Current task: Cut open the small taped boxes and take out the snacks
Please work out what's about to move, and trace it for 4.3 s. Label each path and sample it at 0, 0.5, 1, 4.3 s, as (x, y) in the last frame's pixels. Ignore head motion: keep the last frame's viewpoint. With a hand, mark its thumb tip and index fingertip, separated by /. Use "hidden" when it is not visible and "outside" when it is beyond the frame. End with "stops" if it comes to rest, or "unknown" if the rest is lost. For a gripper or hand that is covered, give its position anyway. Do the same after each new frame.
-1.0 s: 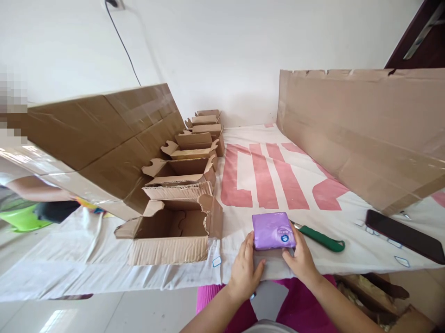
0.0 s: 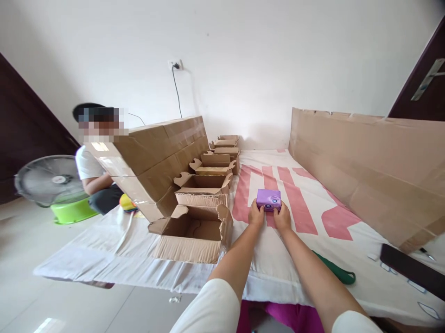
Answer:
purple tissue pack: (268, 199) (268, 200) (271, 211) (181, 284)
left hand: (261, 207)/(257, 197) (261, 210)/(257, 199) (269, 223)/(259, 211) (160, 262)/(159, 251)
right hand: (276, 209)/(278, 201) (275, 211)/(278, 201) (273, 220)/(280, 214) (214, 263)/(221, 227)

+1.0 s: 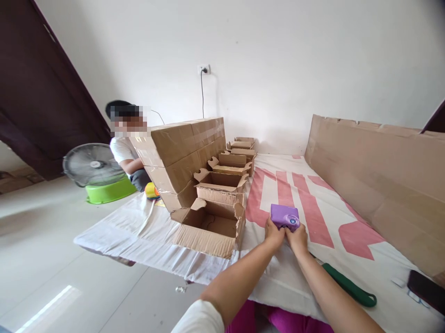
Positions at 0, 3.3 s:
purple tissue pack: (284, 216) (196, 272)
left hand: (282, 229)/(272, 214) (180, 249)/(178, 238)
right hand: (286, 226)/(293, 221) (227, 259)/(235, 225)

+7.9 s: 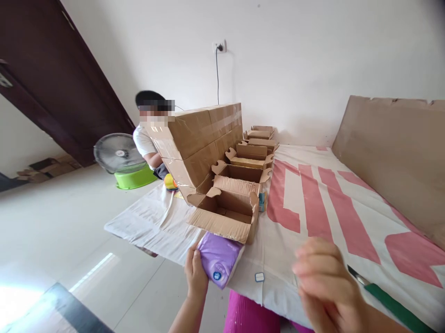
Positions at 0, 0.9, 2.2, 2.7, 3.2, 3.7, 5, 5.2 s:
left hand: (198, 249)/(203, 243) (216, 208)/(218, 206) (239, 210)/(234, 203) (226, 209)/(232, 206) (227, 212)/(233, 202) (228, 212)/(228, 213) stops
right hand: (297, 278)/(292, 280) (273, 243)/(271, 245) (272, 244)/(271, 246) (272, 244)/(270, 247) (238, 209)/(233, 202) (235, 207)/(230, 211) (238, 209)/(231, 210) (238, 209)/(231, 211)

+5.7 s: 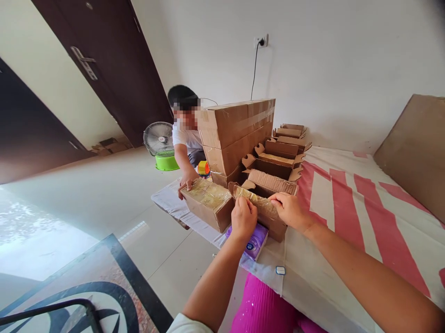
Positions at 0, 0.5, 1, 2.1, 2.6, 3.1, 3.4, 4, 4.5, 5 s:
small open cardboard box with taped flaps: (263, 205) (266, 205) (266, 205) (265, 208) (264, 210) (266, 210) (266, 209) (267, 210) (265, 211) (259, 216)
strip of clear tape: (263, 201) (258, 198) (272, 252) (322, 276) (319, 276) (318, 275) (318, 275) (318, 274) hidden hidden
left hand: (248, 204)/(250, 207) (236, 203)/(234, 201) (266, 253)/(268, 251) (258, 183)/(266, 184) (255, 191)/(259, 192) (257, 191)/(272, 195) (261, 192)/(277, 195) (262, 192)/(275, 193) (264, 198)/(265, 197) (265, 222)/(264, 215)
right hand: (272, 200)/(266, 202) (283, 197)/(276, 198) (279, 254)/(276, 255) (323, 263)/(316, 263) (320, 263)/(313, 264) (320, 263)/(312, 264) (319, 264)/(312, 265) (320, 264)/(313, 266) (312, 196)/(310, 201) (279, 195)/(275, 196)

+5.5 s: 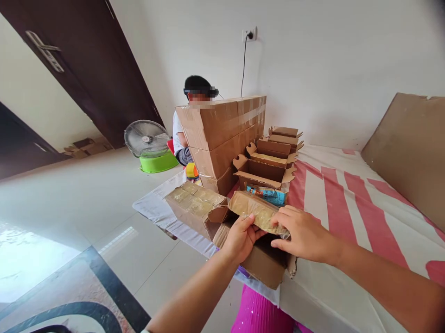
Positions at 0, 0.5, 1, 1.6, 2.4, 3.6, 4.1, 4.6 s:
small open cardboard box with taped flaps: (256, 240) (261, 244) (262, 245) (260, 242) (269, 243) (268, 231) stops
left hand: (256, 214)/(259, 212) (261, 218)/(264, 219) (263, 223)/(267, 224) (270, 232)/(267, 223) (277, 237)/(271, 225) (269, 231)/(272, 240) (270, 227)/(272, 231) (270, 228)/(273, 233)
right hand: (273, 237)/(274, 228) (273, 236)/(273, 237) (273, 230)/(276, 237) (272, 222)/(274, 226) (289, 211)/(282, 212) (312, 201)/(310, 203) (303, 221)/(301, 228) (289, 232)/(278, 228)

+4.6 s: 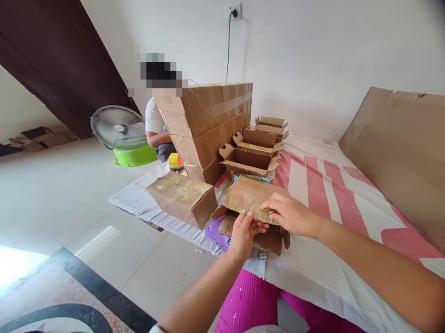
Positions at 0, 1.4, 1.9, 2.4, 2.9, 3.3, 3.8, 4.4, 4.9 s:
small open cardboard box with taped flaps: (254, 215) (254, 215) (261, 222) stops
left hand: (255, 211)/(258, 215) (257, 212)/(259, 221) (259, 214)/(261, 227) (260, 214)/(260, 225) (259, 213)/(260, 222) (259, 211)/(259, 221) (254, 208)/(251, 215) (259, 213)/(256, 222) (257, 211)/(255, 220)
right hand: (272, 214)/(263, 210) (264, 215)/(266, 218) (264, 223)/(265, 223) (265, 223)/(264, 224) (261, 224)/(261, 227) (260, 224)/(261, 228) (266, 216)/(260, 217) (260, 227)/(260, 228) (259, 223)/(260, 226)

